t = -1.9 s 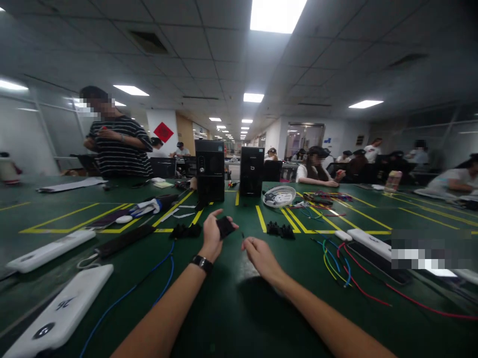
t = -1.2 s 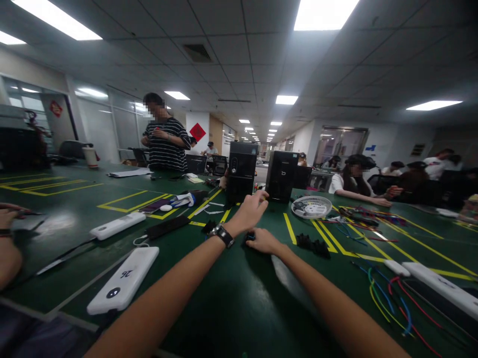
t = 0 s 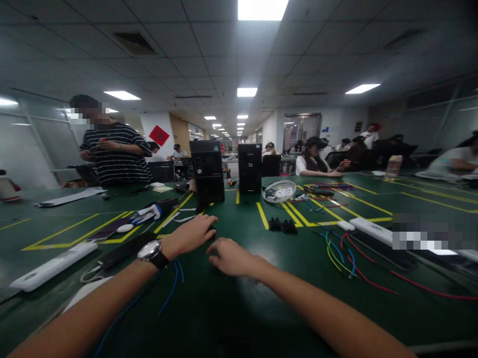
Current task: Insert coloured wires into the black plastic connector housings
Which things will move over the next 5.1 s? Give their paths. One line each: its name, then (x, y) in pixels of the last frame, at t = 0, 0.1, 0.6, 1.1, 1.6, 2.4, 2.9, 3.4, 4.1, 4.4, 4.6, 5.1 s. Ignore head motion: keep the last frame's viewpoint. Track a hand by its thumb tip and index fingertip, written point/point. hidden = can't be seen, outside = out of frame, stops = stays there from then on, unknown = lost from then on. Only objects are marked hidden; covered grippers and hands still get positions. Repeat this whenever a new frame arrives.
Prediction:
black connector housing: (276, 225) (276, 225) (277, 225) (271, 231) (249, 231) (240, 227) (238, 226) (234, 223) (234, 224) (235, 224) (242, 227) (245, 226)
green wire: (334, 251) (334, 251) (334, 251) (332, 237) (298, 214) (265, 235) (266, 238) (271, 248) (269, 253) (270, 259) (276, 260) (259, 246)
left hand: (217, 231)/(220, 222) (235, 231)/(237, 220) (279, 231)/(277, 218) (279, 239)/(272, 222) (259, 240)/(244, 221) (236, 225)/(232, 215) (237, 224)/(232, 215) (238, 223)/(230, 214) (238, 224)/(231, 217) (241, 226)/(233, 217) (248, 230)/(240, 221) (248, 228)/(240, 221)
right hand: (213, 262)/(206, 260) (258, 313)/(236, 309) (335, 241)/(336, 243) (331, 232)/(330, 232) (282, 211)/(276, 200) (266, 234)/(256, 228) (264, 238)/(254, 231) (258, 245)/(249, 239) (254, 250)/(243, 244) (247, 252)/(243, 243) (249, 243)/(248, 253) (251, 239)/(253, 248)

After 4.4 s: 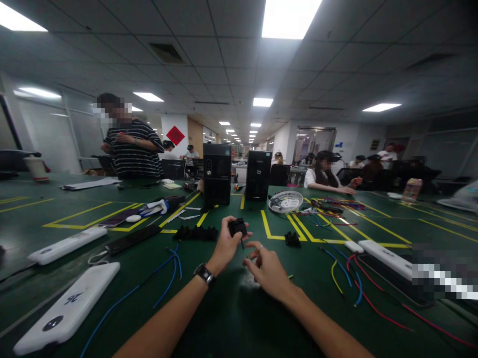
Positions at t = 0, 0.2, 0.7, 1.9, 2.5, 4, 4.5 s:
black connector housing: (238, 228) (244, 233) (247, 232) (239, 238) stops
green wire: (269, 268) (276, 271) (259, 254) (254, 254) (283, 290) (281, 276) (282, 277)
left hand: (243, 231)/(237, 221) (250, 235)/(243, 226) (250, 233)/(243, 225) (236, 224)/(239, 219) (236, 229)/(237, 223) (234, 222)/(235, 220) (237, 223)/(236, 221)
right hand: (247, 258)/(243, 248) (250, 249)/(248, 260) (252, 246)/(253, 255) (249, 247)/(245, 258) (241, 255)/(242, 270) (243, 257)/(243, 271) (245, 257)/(243, 271)

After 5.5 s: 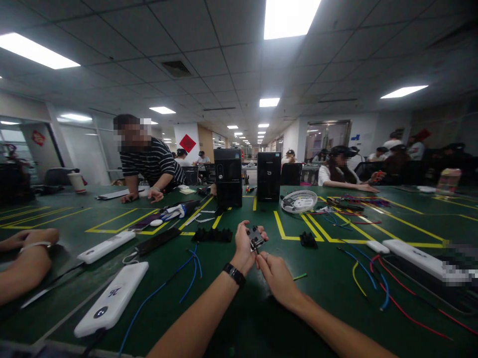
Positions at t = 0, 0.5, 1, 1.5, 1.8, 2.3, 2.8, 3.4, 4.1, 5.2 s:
green wire: (297, 278) (300, 279) (282, 294) (295, 271) (293, 271) (294, 270) (292, 266) (292, 278) (296, 271) (263, 255)

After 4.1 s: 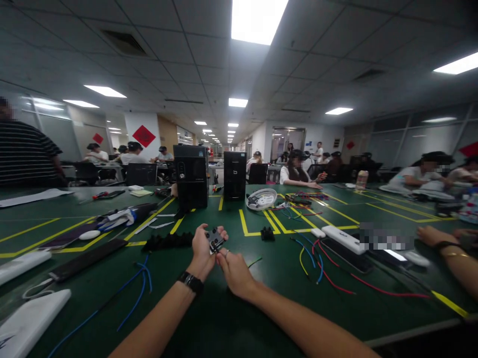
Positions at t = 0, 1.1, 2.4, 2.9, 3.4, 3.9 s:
black connector housing: (215, 241) (212, 231) (219, 252) (219, 254) (205, 245) (194, 238)
green wire: (252, 265) (221, 255) (233, 269) (229, 247) hidden hidden
left hand: (211, 229)/(206, 224) (208, 224)/(207, 220) (217, 239)/(219, 229) (217, 240)/(219, 230) (215, 236)/(219, 225) (248, 263)/(256, 250)
right hand: (217, 256)/(213, 266) (219, 254)/(221, 267) (231, 243)/(236, 256) (218, 268)/(221, 245) unknown

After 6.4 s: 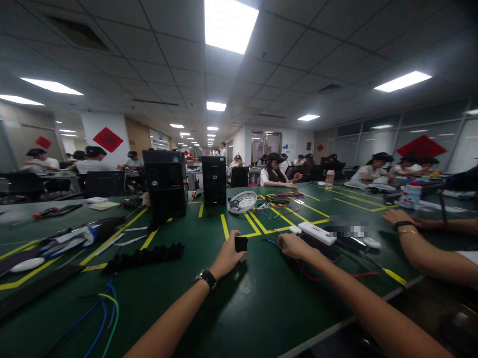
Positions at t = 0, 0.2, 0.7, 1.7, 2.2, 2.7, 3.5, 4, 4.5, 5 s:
black connector housing: (241, 244) (238, 259) (237, 263) (228, 255) (198, 234) (203, 236) (203, 235) (202, 235) (203, 237) (195, 243)
short blue wire: (302, 266) (302, 266) (296, 259) (297, 218) (206, 264) (213, 249) (238, 258) (242, 260) (243, 262) (238, 263)
left hand: (246, 253)/(242, 237) (245, 266)/(240, 250) (245, 270)/(240, 254) (230, 249)/(228, 245) (187, 227)/(191, 224) (196, 229)/(198, 224) (209, 241)/(202, 226) (208, 239)/(199, 229) (209, 238)/(202, 226) (188, 228)/(195, 227)
right hand: (285, 252)/(280, 247) (277, 247)/(277, 245) (273, 239)/(273, 238) (279, 200)/(274, 197) (204, 236)/(206, 245) (208, 245)/(204, 253) (208, 247)/(208, 261) (207, 248)/(207, 263) (206, 248)/(208, 261) (203, 253)/(198, 264)

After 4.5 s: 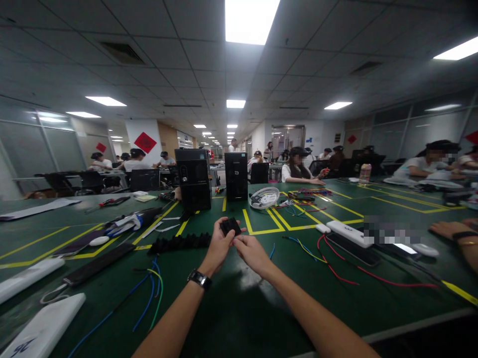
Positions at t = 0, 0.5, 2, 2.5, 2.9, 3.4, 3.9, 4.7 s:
black connector housing: (191, 242) (191, 242) (191, 242) (191, 242) (191, 242) (191, 242) (192, 238) (263, 223)
black connector housing: (205, 240) (205, 240) (205, 240) (205, 240) (205, 240) (205, 240) (206, 238) (274, 221)
black connector housing: (230, 228) (224, 233) (224, 239) (220, 235) (213, 233) (233, 245) (217, 236) (286, 220)
black connector housing: (160, 246) (160, 246) (160, 246) (160, 246) (160, 246) (160, 246) (166, 240) (245, 226)
black connector housing: (176, 244) (176, 244) (176, 244) (176, 244) (176, 244) (176, 244) (180, 239) (254, 225)
short blue wire: (270, 255) (265, 255) (259, 264) (261, 258) (265, 255) (266, 238) (252, 230) (291, 236)
left hand: (236, 229)/(229, 218) (218, 218)/(223, 219) (216, 229)/(211, 224) (215, 228)/(210, 219) (208, 223)/(207, 219) (226, 221)/(227, 225) (171, 238)/(171, 230) (242, 233)/(246, 227)
right hand: (234, 239)/(236, 250) (231, 243)/(227, 253) (224, 252)/(221, 264) (228, 247)/(225, 260) (232, 244)/(229, 250) (230, 248)/(234, 242) (215, 239)/(215, 234) (284, 219)/(283, 216)

